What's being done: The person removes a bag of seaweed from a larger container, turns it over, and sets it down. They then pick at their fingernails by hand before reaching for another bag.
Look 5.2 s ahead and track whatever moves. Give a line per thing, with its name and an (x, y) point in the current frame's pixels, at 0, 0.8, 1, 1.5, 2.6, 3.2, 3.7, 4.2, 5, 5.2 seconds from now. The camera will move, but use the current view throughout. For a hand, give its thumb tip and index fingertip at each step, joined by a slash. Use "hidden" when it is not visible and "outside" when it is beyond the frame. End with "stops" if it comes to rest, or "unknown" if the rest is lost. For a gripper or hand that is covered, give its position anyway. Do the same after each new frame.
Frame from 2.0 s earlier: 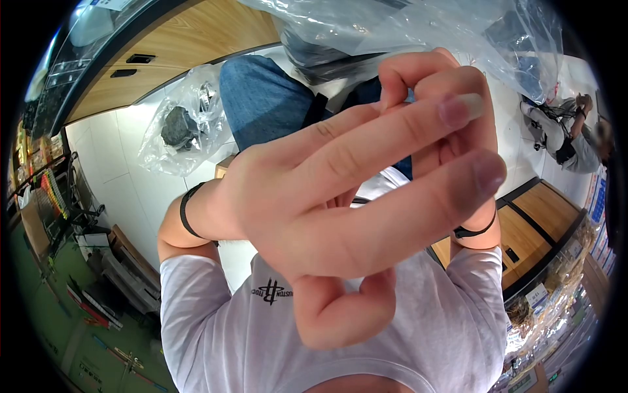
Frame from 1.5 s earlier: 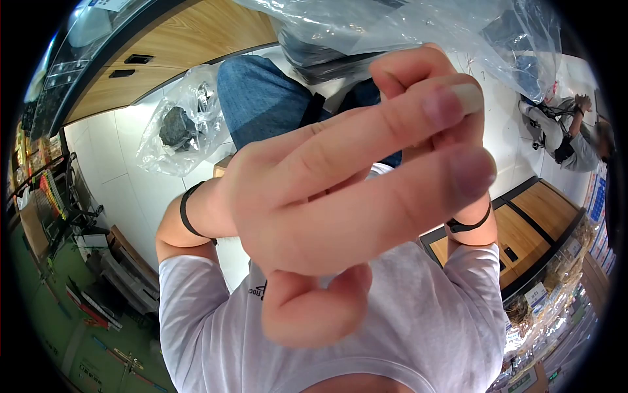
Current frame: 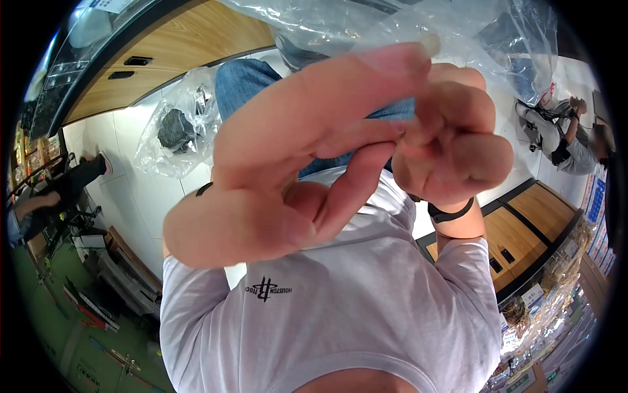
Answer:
left hand: (320, 174)/(239, 167) (284, 243)/(296, 139) (272, 246)/(252, 192) (258, 207)/(190, 152) (336, 139)/(235, 52) (282, 220)/(340, 50) (306, 240)/(391, 91) (324, 165)/(335, 72) (328, 133)/(280, 220) (324, 127)/(271, 194)
right hand: (389, 135)/(437, 145) (418, 108)/(482, 122) (402, 118)/(482, 126) (363, 156)/(436, 173) (370, 148)/(420, 159) (378, 116)/(403, 96) (385, 119)/(410, 81) (381, 111)/(389, 115) (391, 132)/(440, 162) (380, 132)/(458, 155)

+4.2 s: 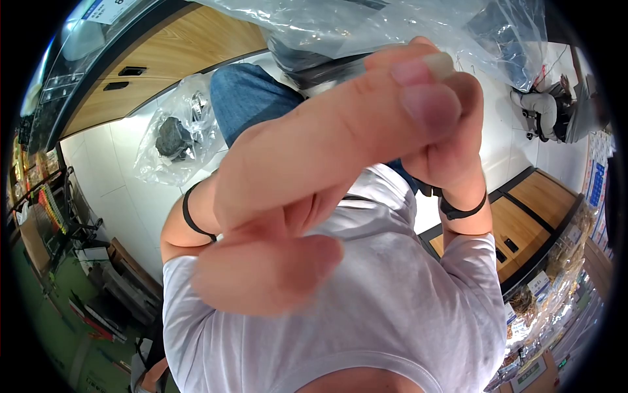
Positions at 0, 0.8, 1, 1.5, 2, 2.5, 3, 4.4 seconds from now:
left hand: (328, 162)/(341, 67) (331, 130)/(299, 212) (326, 124)/(288, 186) (328, 140)/(215, 141) (342, 116)/(242, 123) (360, 106)/(406, 61) (359, 104)/(412, 17) (337, 130)/(281, 163)
right hand: (381, 106)/(389, 109) (392, 126)/(443, 152) (382, 126)/(459, 145) (377, 128)/(460, 134) (382, 123)/(453, 134) (389, 113)/(427, 117) (384, 91)/(400, 95) (392, 91)/(413, 124)

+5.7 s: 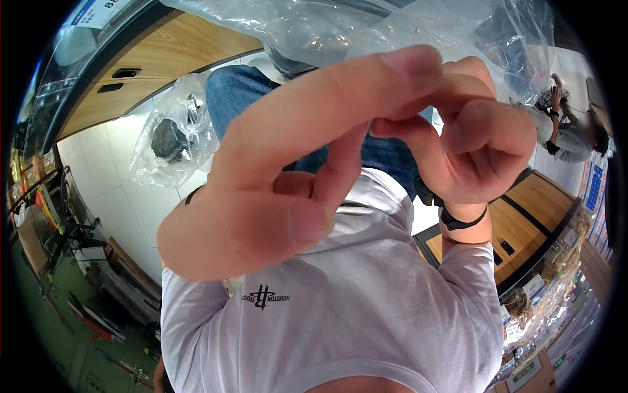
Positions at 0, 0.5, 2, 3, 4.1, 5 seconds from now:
left hand: (343, 118)/(297, 152) (359, 119)/(399, 124) (340, 128)/(296, 98) (341, 125)/(318, 131) (304, 176)/(202, 341) (229, 167)/(75, 245)
right hand: (389, 128)/(442, 133) (389, 109)/(417, 107) (378, 127)/(440, 147) (389, 94)/(391, 89) (479, 118)/(498, 104) (452, 124)/(479, 112)

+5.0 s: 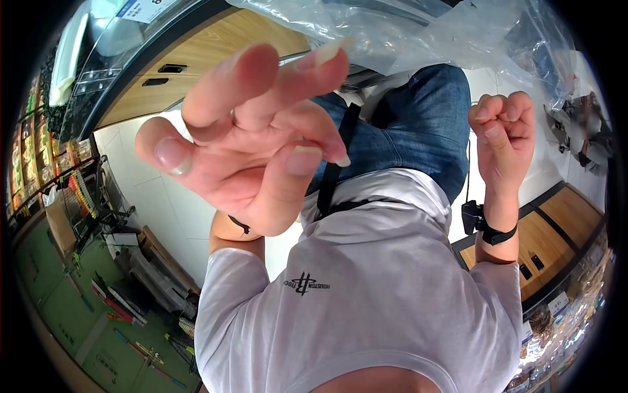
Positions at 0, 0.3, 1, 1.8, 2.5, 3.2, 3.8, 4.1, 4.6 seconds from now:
left hand: (311, 137)/(199, 150) (314, 139)/(204, 148) (318, 139)/(210, 139) (322, 144)/(210, 130) (318, 144)/(213, 145) (332, 148)/(233, 145) (352, 144)/(274, 156) (385, 144)/(364, 184) (452, 205)/(501, 249)
right hand: (486, 123)/(508, 113) (484, 126)/(506, 115) (480, 130)/(504, 119) (480, 130)/(503, 117) (478, 130)/(505, 115) (480, 133)/(505, 115) (471, 138)/(502, 121) (457, 134)/(501, 129) (444, 120)/(499, 140)

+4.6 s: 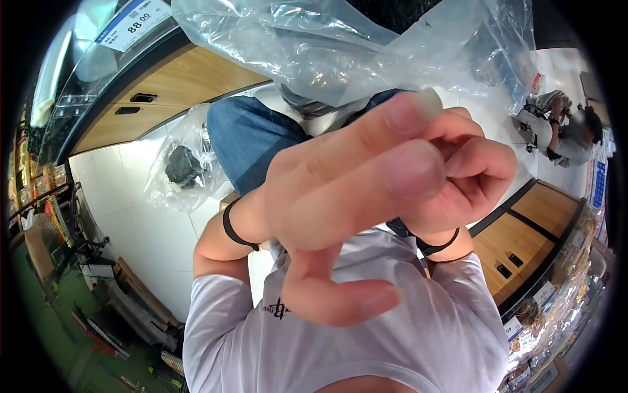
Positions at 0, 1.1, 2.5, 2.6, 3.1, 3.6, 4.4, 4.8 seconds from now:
left hand: (401, 224)/(438, 261) (403, 184)/(398, 192) (384, 187)/(376, 180) (393, 195)/(384, 184) (400, 204)/(402, 196) (401, 215)/(404, 210) (411, 224)/(404, 217) (405, 221)/(399, 213)
right hand: (386, 147)/(442, 158) (431, 92)/(487, 109) (410, 102)/(471, 122) (415, 110)/(472, 128) (431, 120)/(479, 146) (426, 134)/(467, 158) (432, 139)/(474, 163) (428, 140)/(472, 165)

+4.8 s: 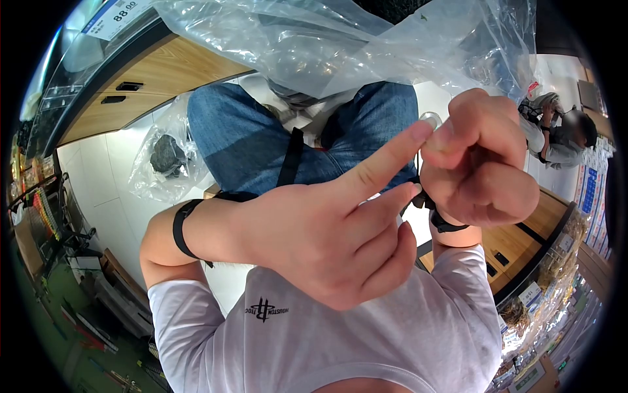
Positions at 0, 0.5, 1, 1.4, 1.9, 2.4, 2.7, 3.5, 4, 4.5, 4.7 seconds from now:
left hand: (389, 227)/(383, 219) (386, 236)/(382, 233) (385, 244)/(384, 247) (383, 247)/(379, 251) (380, 259)/(376, 263) (388, 275)/(374, 273) (387, 281)/(368, 276) (376, 257)/(372, 259) (371, 270)/(364, 271) (373, 273)/(368, 278) (372, 261)/(368, 263)
right hand: (419, 144)/(466, 174) (408, 144)/(458, 173) (408, 148)/(458, 174) (403, 148)/(457, 174) (400, 149)/(458, 176) (400, 156)/(460, 179) (401, 157)/(464, 181) (396, 159)/(462, 182) (395, 142)/(453, 180) (390, 161)/(450, 186) (396, 179)/(456, 192)

